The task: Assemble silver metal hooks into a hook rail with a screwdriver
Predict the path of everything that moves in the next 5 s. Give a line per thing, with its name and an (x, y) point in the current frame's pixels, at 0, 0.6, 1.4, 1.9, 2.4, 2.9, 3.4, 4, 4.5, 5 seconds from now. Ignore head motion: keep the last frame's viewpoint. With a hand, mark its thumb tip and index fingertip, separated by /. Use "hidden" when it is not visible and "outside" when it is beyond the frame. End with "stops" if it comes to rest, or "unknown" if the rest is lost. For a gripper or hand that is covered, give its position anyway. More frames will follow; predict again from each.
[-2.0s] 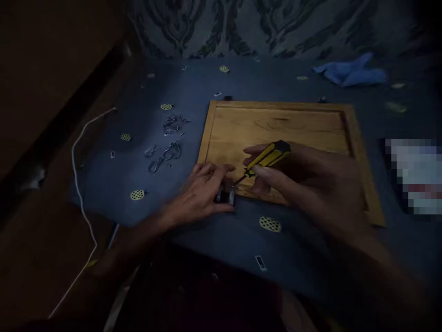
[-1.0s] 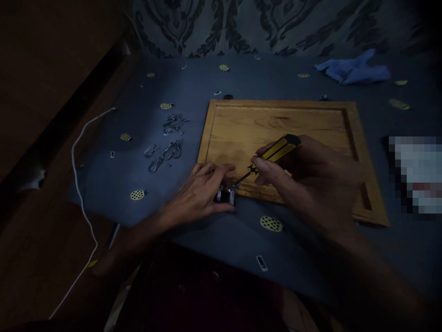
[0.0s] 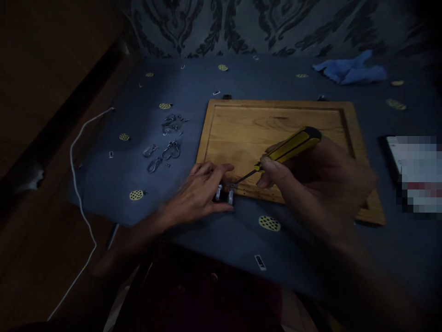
yellow and black screwdriver: (282, 152) (270, 158) (277, 155) (264, 157) (263, 157) (281, 151) (270, 159) (289, 152) (275, 153) (266, 158)
right hand: (250, 162)/(268, 159) (241, 171)/(262, 164) (243, 168)/(259, 156) (245, 171)/(246, 153) (245, 169)/(245, 155) (249, 163)/(270, 155) (239, 171)/(263, 163) (252, 162)/(269, 152) (246, 165)/(260, 158) (247, 172)/(248, 150)

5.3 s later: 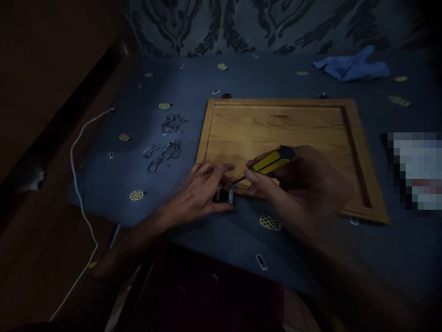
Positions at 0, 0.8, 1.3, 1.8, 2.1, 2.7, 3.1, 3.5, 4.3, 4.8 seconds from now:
yellow and black screwdriver: (267, 163) (267, 158) (267, 156) (275, 152) (271, 154) (269, 160) (283, 154) (273, 157) (282, 157) (273, 161)
right hand: (243, 170)/(262, 164) (242, 170)/(256, 155) (244, 167)/(253, 154) (249, 162)/(259, 153) (249, 162)/(257, 155) (243, 173)/(253, 165) (249, 162)/(268, 157) (244, 168)/(260, 159) (252, 161)/(270, 163) (248, 166)/(265, 170)

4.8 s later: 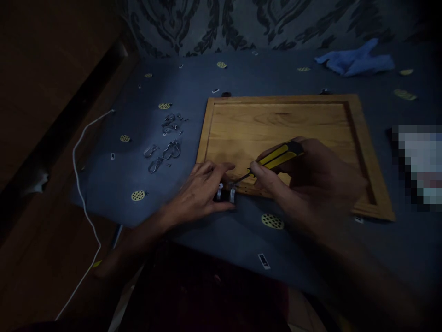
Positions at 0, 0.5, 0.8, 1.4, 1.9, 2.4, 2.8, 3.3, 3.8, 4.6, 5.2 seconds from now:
yellow and black screwdriver: (273, 159) (265, 164) (274, 164) (295, 156) (301, 158) (289, 160) (282, 164) (264, 163) (290, 155) (278, 169) (273, 163)
left hand: (236, 208)/(234, 169) (236, 206)/(235, 169) (230, 200)/(232, 169) (228, 200)/(230, 167) (236, 208)/(234, 167) (237, 208)/(235, 168) (236, 208)/(235, 171) (231, 201)/(232, 171) (237, 209)/(235, 170) stops
right hand: (248, 165)/(265, 168) (248, 167)/(267, 172) (256, 162)/(283, 178) (285, 151)/(299, 165) (274, 157)/(291, 162) (266, 161)/(278, 163) (255, 170)/(261, 158) (242, 170)/(257, 171) (262, 161)/(277, 163) (246, 175)/(250, 168) (249, 172)/(252, 166)

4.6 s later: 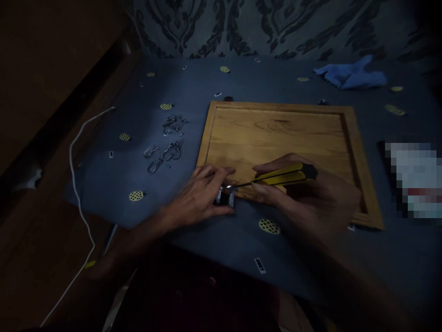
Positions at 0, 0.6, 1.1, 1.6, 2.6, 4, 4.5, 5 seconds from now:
yellow and black screwdriver: (280, 176) (275, 170) (296, 167) (298, 168) (301, 171) (300, 162) (282, 166) (306, 183)
right hand: (248, 180)/(252, 173) (250, 178)/(254, 172) (264, 168)/(276, 179) unknown

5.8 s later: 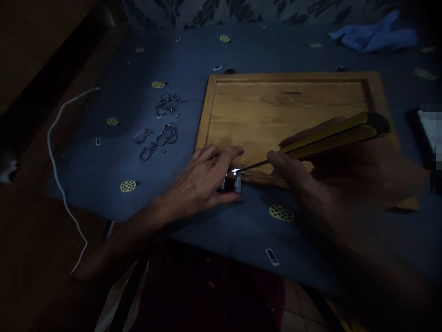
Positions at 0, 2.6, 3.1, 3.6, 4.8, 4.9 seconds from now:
yellow and black screwdriver: (318, 142) (315, 137) (313, 143) (311, 148) (291, 134) (280, 130)
right hand: (263, 148)/(274, 152) (263, 146)/(271, 142) unknown

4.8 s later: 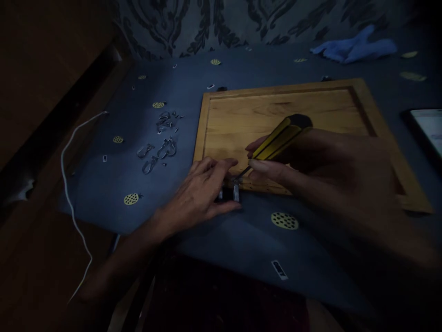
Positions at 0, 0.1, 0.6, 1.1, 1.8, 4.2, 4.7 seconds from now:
yellow and black screwdriver: (275, 144) (265, 140) (295, 136) (288, 138) (281, 150) hidden hidden
right hand: (249, 161)/(247, 153) (237, 156)/(256, 162) (253, 146)/(270, 147) (249, 147)/(270, 151) (240, 161)/(264, 169) unknown

